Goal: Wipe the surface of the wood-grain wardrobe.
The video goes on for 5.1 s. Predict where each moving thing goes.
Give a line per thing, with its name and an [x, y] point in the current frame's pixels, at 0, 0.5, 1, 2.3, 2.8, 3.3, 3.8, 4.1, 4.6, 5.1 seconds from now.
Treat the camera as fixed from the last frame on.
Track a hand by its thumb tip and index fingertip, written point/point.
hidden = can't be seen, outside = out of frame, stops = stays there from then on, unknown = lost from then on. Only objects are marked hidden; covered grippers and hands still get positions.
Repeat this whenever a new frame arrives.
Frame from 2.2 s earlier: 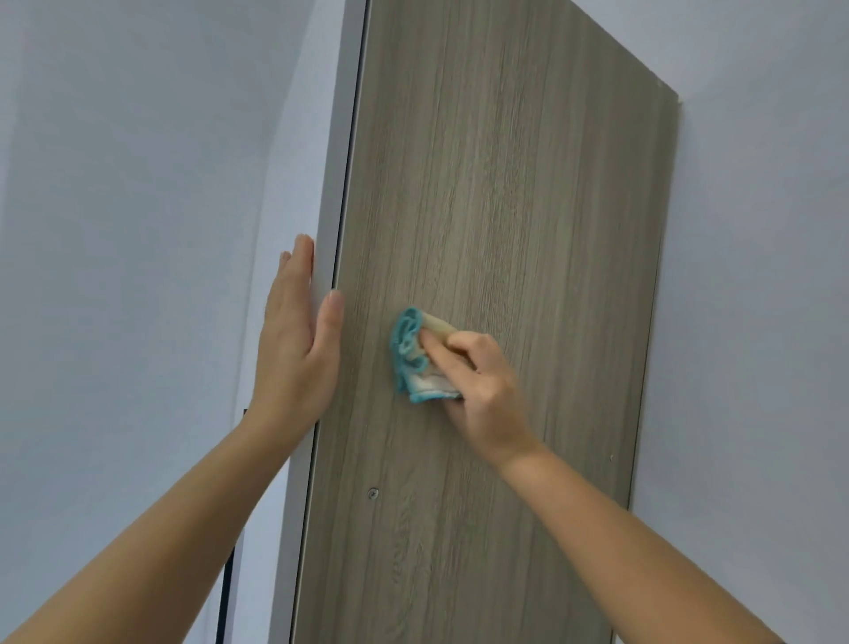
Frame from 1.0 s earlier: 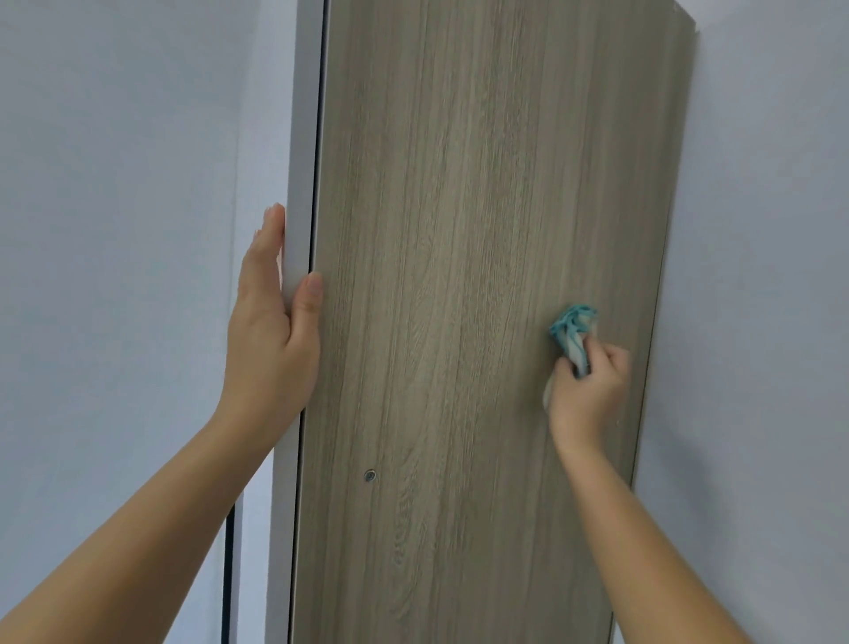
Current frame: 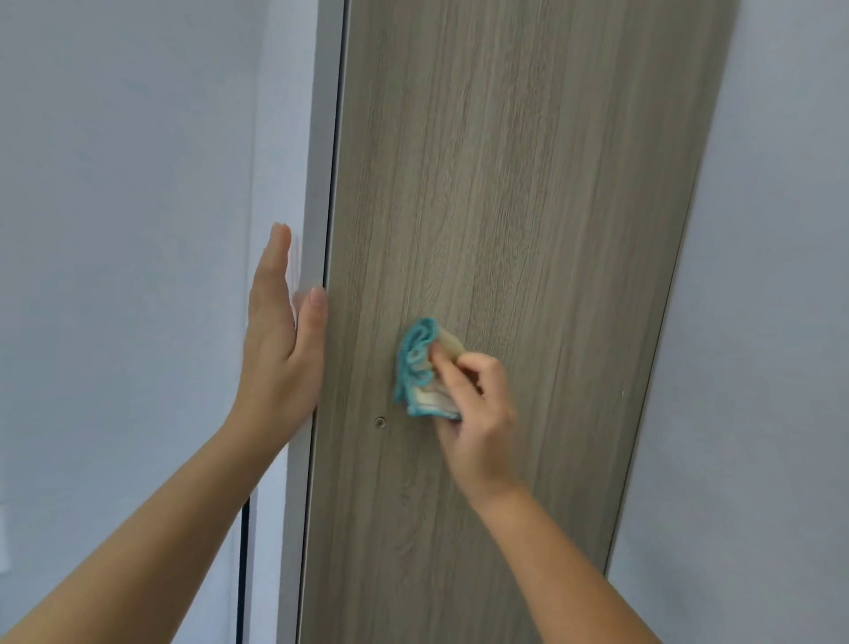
teal and beige cleaning cloth: [427, 368] [629, 346] [637, 361] [390, 441] [626, 381] [611, 409] [412, 485] [323, 545] [551, 454] [632, 431]
left hand: [316, 292]/[284, 232] [320, 308]/[287, 248] [321, 308]/[288, 250] [310, 367]/[279, 312] [314, 389]/[280, 338] [312, 392]/[280, 339] [316, 392]/[284, 340] [313, 397]/[282, 343] [305, 469]/[275, 415] [305, 469]/[273, 414]
right hand: [435, 385]/[442, 343] [627, 370]/[644, 344] [637, 383]/[648, 369] [403, 455]/[404, 410] [621, 405]/[637, 387] [608, 430]/[614, 418] [422, 516]/[424, 468] [332, 561]/[330, 507] [558, 489]/[564, 452] [628, 453]/[641, 437]

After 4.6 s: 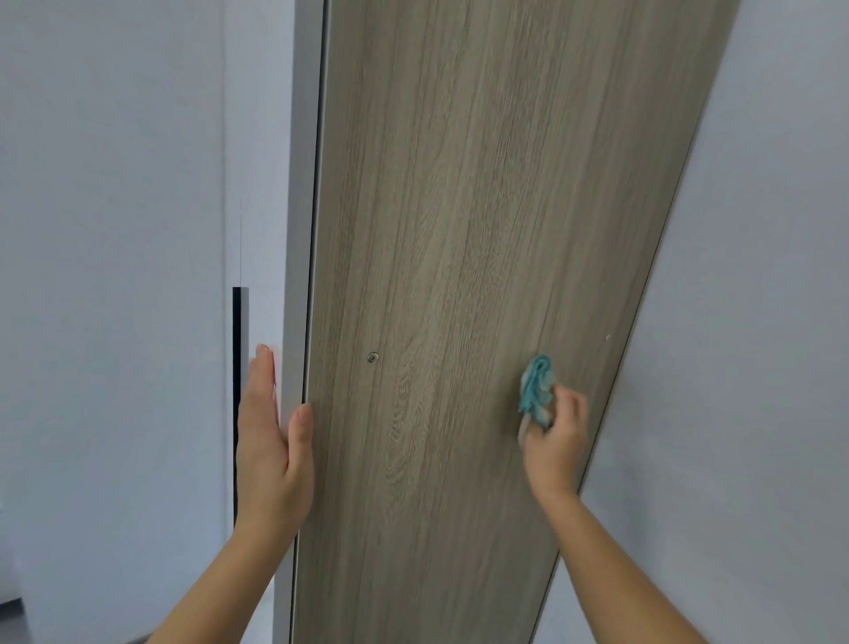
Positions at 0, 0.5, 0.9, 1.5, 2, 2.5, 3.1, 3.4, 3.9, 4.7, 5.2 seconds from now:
teal and beige cleaning cloth: [536, 393] [612, 374] [527, 436] [299, 534] [502, 466] [600, 419] [473, 510] [346, 574] [364, 573] [582, 475] [459, 555]
left hand: [300, 401]/[266, 350] [300, 401]/[265, 349] [304, 403]/[271, 353] [303, 403]/[270, 352] [308, 465]/[266, 414] [311, 461]/[268, 414] [308, 466]/[266, 416] [307, 469]/[264, 415] [303, 525]/[261, 481] [302, 521]/[266, 478] [303, 518]/[265, 480]
right hand: [540, 425]/[548, 392] [607, 394]/[620, 380] [520, 461]/[528, 444] [310, 548]/[313, 514] [498, 491]/[513, 460] [583, 437]/[611, 422] [461, 525]/[487, 494] [337, 599]/[361, 548] [371, 594]/[379, 544] [575, 489]/[590, 473] [454, 570]/[469, 536]

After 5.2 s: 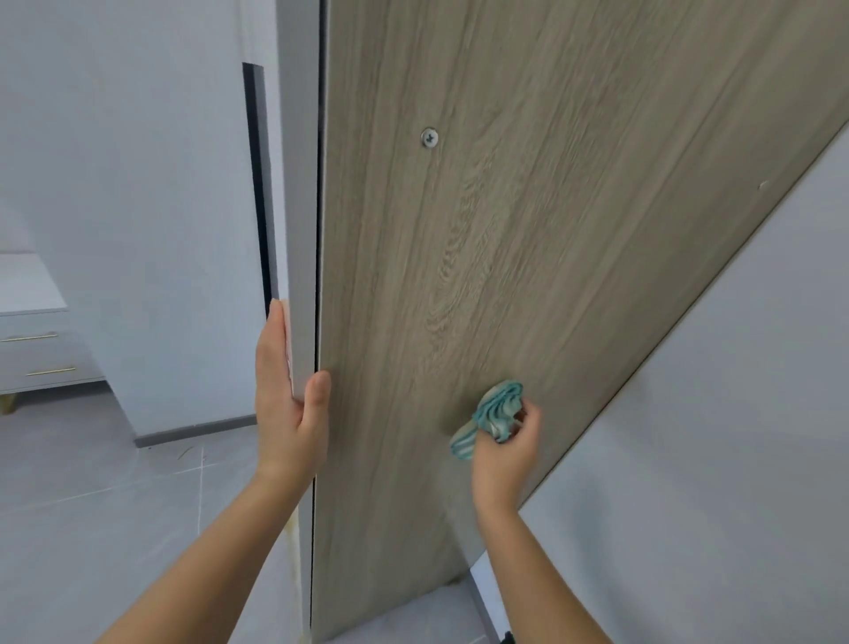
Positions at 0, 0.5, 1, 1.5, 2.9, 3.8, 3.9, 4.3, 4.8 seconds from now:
teal and beige cleaning cloth: [492, 414] [323, 479] [543, 393] [626, 378] [490, 415] [559, 411] [526, 419] [372, 493] [398, 499]
left hand: [322, 353]/[281, 306] [314, 374]/[279, 310] [310, 445]/[279, 393] [313, 448]/[281, 425] [315, 493]/[287, 468] [317, 483]/[291, 456] [317, 483]/[292, 457] [319, 490]/[297, 451] [318, 501]/[289, 464]
right hand: [483, 427]/[506, 399] [334, 476]/[327, 450] [539, 410]/[558, 389] [621, 391]/[637, 380] [491, 429]/[503, 408] [548, 425]/[555, 422] [517, 433]/[530, 424] [373, 490]/[379, 479] [403, 489]/[402, 488]

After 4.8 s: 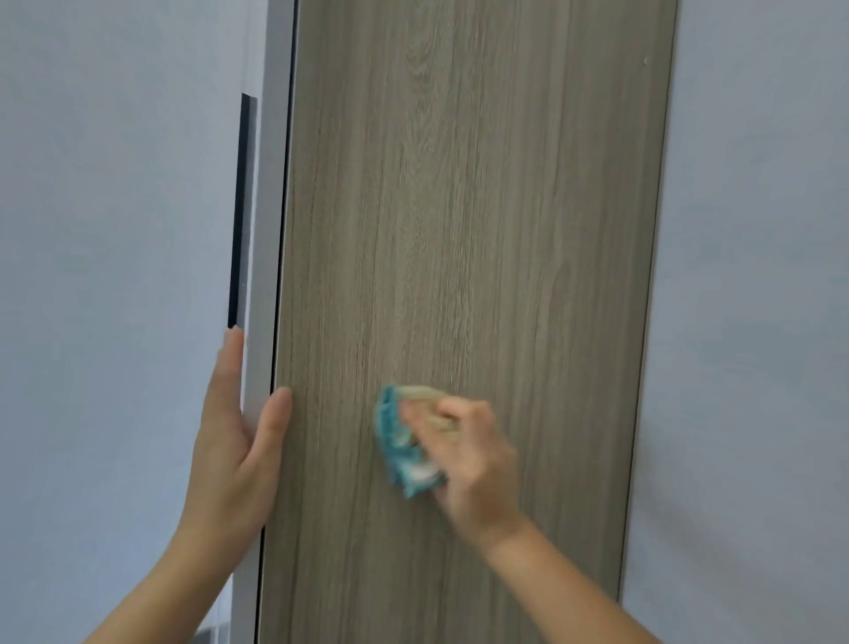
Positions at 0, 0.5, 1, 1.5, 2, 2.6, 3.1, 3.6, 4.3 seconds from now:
teal and beige cleaning cloth: [409, 437] [628, 380] [521, 398] [277, 555] [589, 418] [578, 448] [305, 592] [470, 529] [583, 483]
left hand: [280, 385]/[239, 328] [283, 412]/[242, 341] [280, 409]/[244, 344] [265, 410]/[247, 347] [268, 444]/[237, 382] [267, 446]/[240, 386] [269, 448]/[240, 389] [273, 513]/[233, 452] [271, 518]/[234, 453]
right hand: [415, 433]/[413, 394] [630, 408]/[630, 396] [522, 425]/[527, 400] [274, 532]/[261, 498] [594, 440]/[598, 425] [577, 479]/[579, 467] [301, 575]/[284, 546] [483, 529]/[469, 491] [584, 513]/[580, 504]

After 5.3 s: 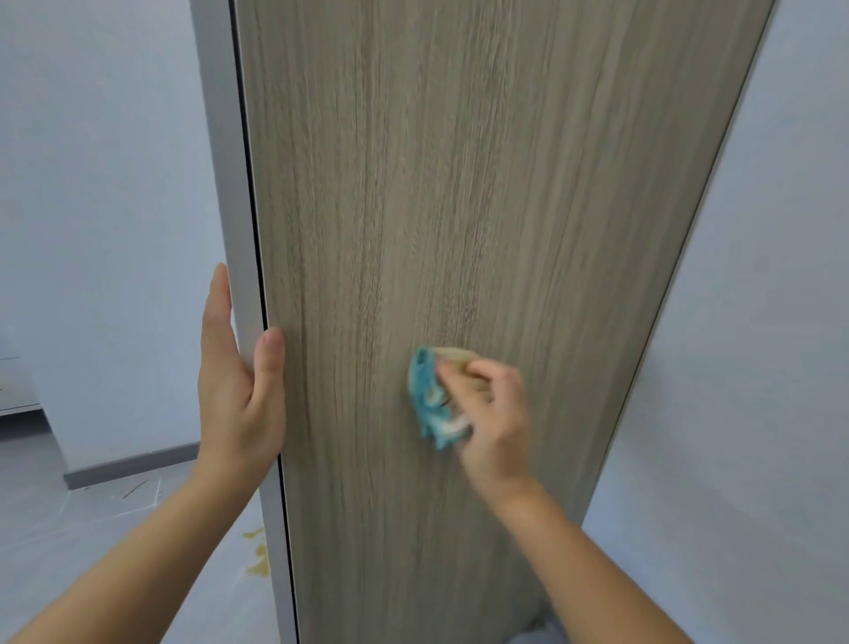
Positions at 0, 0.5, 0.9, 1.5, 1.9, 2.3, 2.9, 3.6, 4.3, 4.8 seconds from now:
teal and beige cleaning cloth: [439, 394] [651, 314] [583, 361] [286, 482] [544, 388] [637, 350] [497, 428] [327, 538] [625, 396] [486, 467]
left hand: [270, 325]/[225, 268] [271, 326]/[227, 268] [274, 328]/[223, 267] [270, 342]/[223, 282] [287, 417]/[240, 363] [288, 415]/[247, 367] [287, 410]/[252, 364] [287, 441]/[242, 387] [286, 451]/[256, 408] [285, 452]/[259, 411]
right hand: [444, 391]/[456, 348] [637, 342]/[666, 314] [579, 392]/[588, 370] [292, 473]/[283, 443] [547, 407]/[552, 379] [632, 377]/[653, 356] [503, 455]/[509, 418] [339, 512]/[326, 501] [619, 416]/[633, 399] [490, 491]/[494, 467]

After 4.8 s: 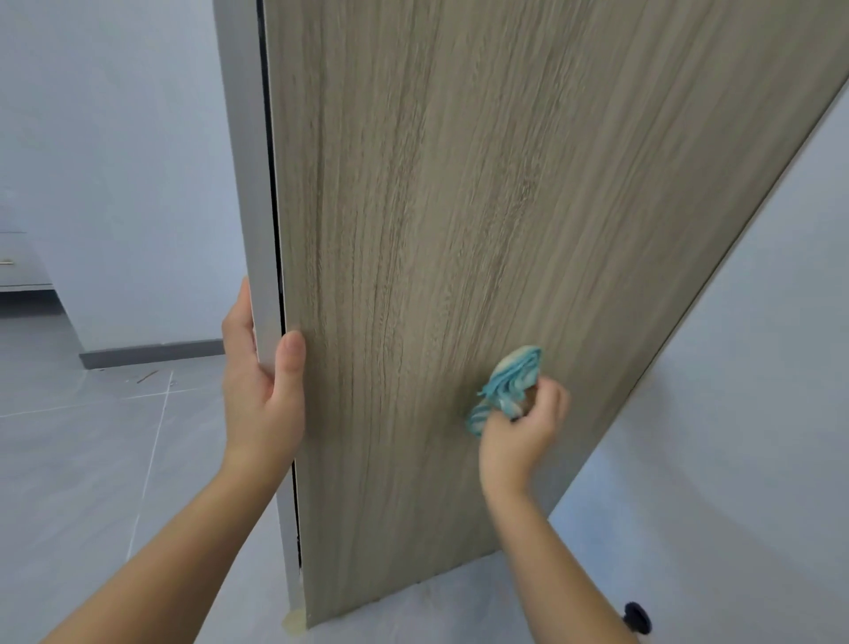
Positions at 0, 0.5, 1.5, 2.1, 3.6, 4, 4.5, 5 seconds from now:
teal and beige cleaning cloth: [508, 385] [302, 459] [641, 369] [419, 441] [505, 454] [359, 465] [364, 517] [374, 573]
left hand: [292, 329]/[264, 285] [292, 333]/[262, 284] [305, 356]/[271, 316] [300, 355]/[259, 316] [303, 364]/[267, 324] [300, 366]/[258, 321] [302, 460]/[264, 403] [336, 576]/[336, 611]
right hand: [509, 410]/[517, 386] [319, 475]/[304, 430] [626, 382]/[652, 368] [416, 462]/[427, 445] [498, 460]/[511, 450] [343, 471]/[360, 454] [346, 506]/[372, 485] [364, 564]/[383, 555]

